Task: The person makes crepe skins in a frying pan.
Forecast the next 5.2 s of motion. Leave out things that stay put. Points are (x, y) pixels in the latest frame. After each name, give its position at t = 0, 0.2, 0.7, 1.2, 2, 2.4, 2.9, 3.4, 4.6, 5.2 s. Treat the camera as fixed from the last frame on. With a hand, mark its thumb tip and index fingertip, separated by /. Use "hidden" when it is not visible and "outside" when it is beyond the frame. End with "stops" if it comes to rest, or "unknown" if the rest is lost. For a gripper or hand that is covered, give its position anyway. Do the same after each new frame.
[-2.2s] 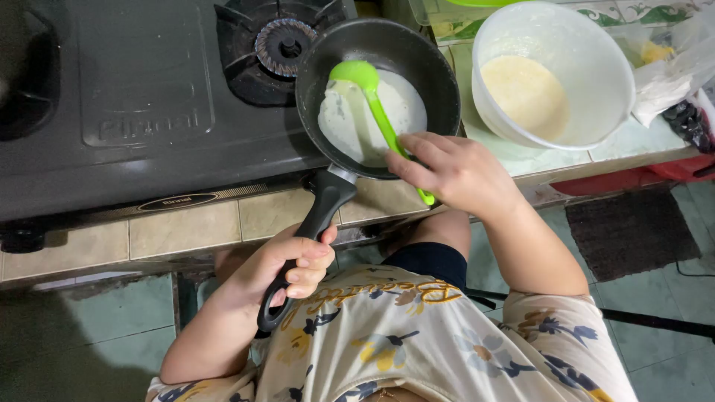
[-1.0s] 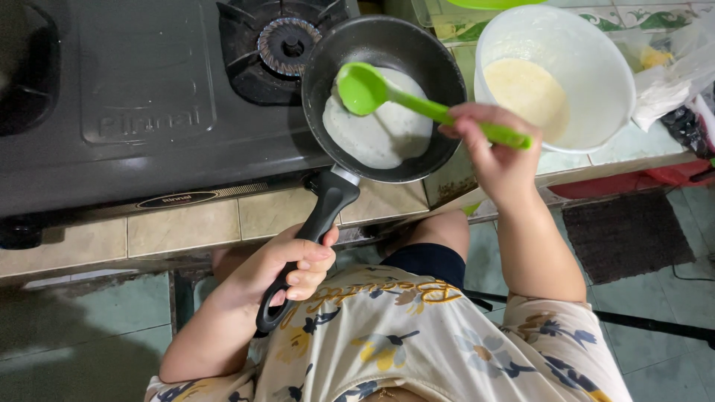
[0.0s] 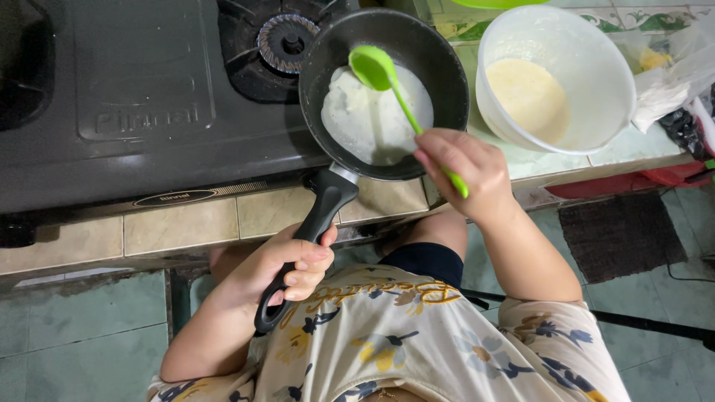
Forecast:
black frying pan: (382, 99) (381, 98) (381, 97) (380, 96) (337, 76) (304, 34) (277, 4) outside outside outside
green plastic ladle: (402, 104) (386, 125) (413, 112) (413, 105) (627, 57) (607, 119) (591, 134) (585, 133) (581, 122) (574, 127)
left hand: (321, 251)/(323, 245) (321, 251)/(323, 245) (320, 252)/(322, 245) (321, 252)/(322, 244) (297, 234)/(300, 223) (277, 168)/(283, 160) (262, 121)/(259, 120) (268, 97)/(263, 101) (287, 100)/(318, 107) (331, 141)/(318, 97)
right hand: (419, 150)/(422, 138) (404, 175)/(406, 163) (461, 129)/(457, 123) (457, 124)/(454, 115) (702, 108)/(678, 102) (652, 156)/(645, 150) (624, 148)/(612, 141) (625, 145)/(603, 149) (621, 147)/(592, 152) (608, 147)/(583, 155)

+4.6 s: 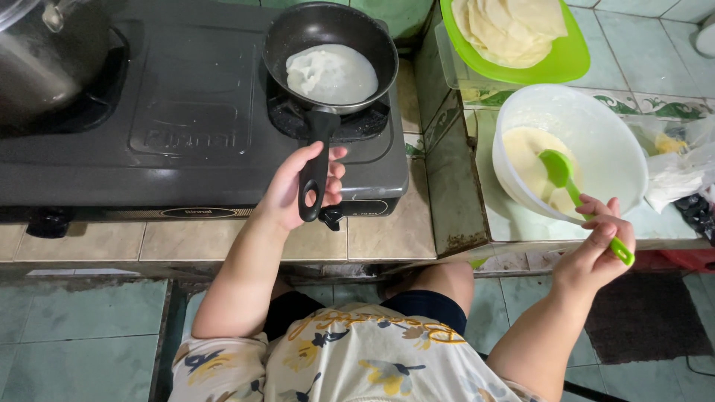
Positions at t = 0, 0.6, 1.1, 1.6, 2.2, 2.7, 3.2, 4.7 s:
black frying pan: (331, 64) (335, 65) (326, 69) (327, 69) (319, 74) (326, 72) (328, 73) (330, 83)
left hand: (317, 145)/(342, 154) (350, 185)/(345, 148) (339, 179)/(325, 185) (337, 181)/(323, 187) (329, 180)/(316, 187) (329, 176)/(315, 184) (329, 175)/(315, 183) (325, 174)/(310, 181)

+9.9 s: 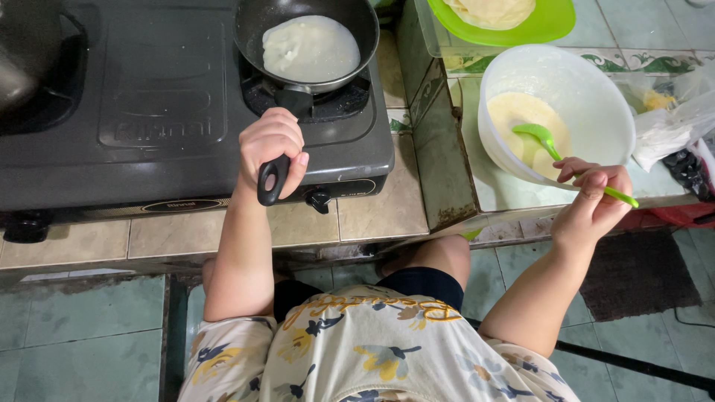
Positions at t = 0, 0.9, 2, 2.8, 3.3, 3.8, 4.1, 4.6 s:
black frying pan: (306, 40) (306, 40) (308, 38) (305, 35) (305, 29) (304, 29) (290, 61) (301, 109)
green plastic ladle: (561, 161) (560, 160) (562, 160) (562, 164) (564, 169) (563, 167) (553, 163) (550, 201)
left hand: (305, 151)/(291, 161) (306, 150)/(291, 159) (308, 149)/(295, 158) (306, 156)/(295, 166) (304, 161)/(291, 169) (304, 161)/(288, 170) (294, 179)/(282, 190) (298, 213)/(289, 221)
right hand: (600, 178)/(581, 185) (597, 175)/(581, 184) (601, 177)/(583, 185) (601, 185)/(581, 193) (598, 192)/(578, 198) (592, 188)/(573, 194) (581, 178)/(563, 189) (580, 210)/(563, 223)

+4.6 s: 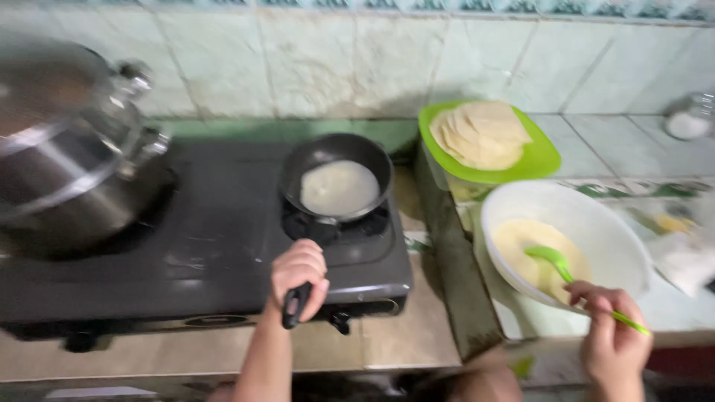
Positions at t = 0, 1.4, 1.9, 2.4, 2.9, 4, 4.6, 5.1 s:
black frying pan: (336, 183) (334, 146) stops
green plastic ladle: (572, 283) (565, 265) stops
left hand: (324, 276)/(315, 283) (323, 247)/(309, 253) stops
right hand: (603, 295)/(587, 307) (595, 290)/(582, 290) stops

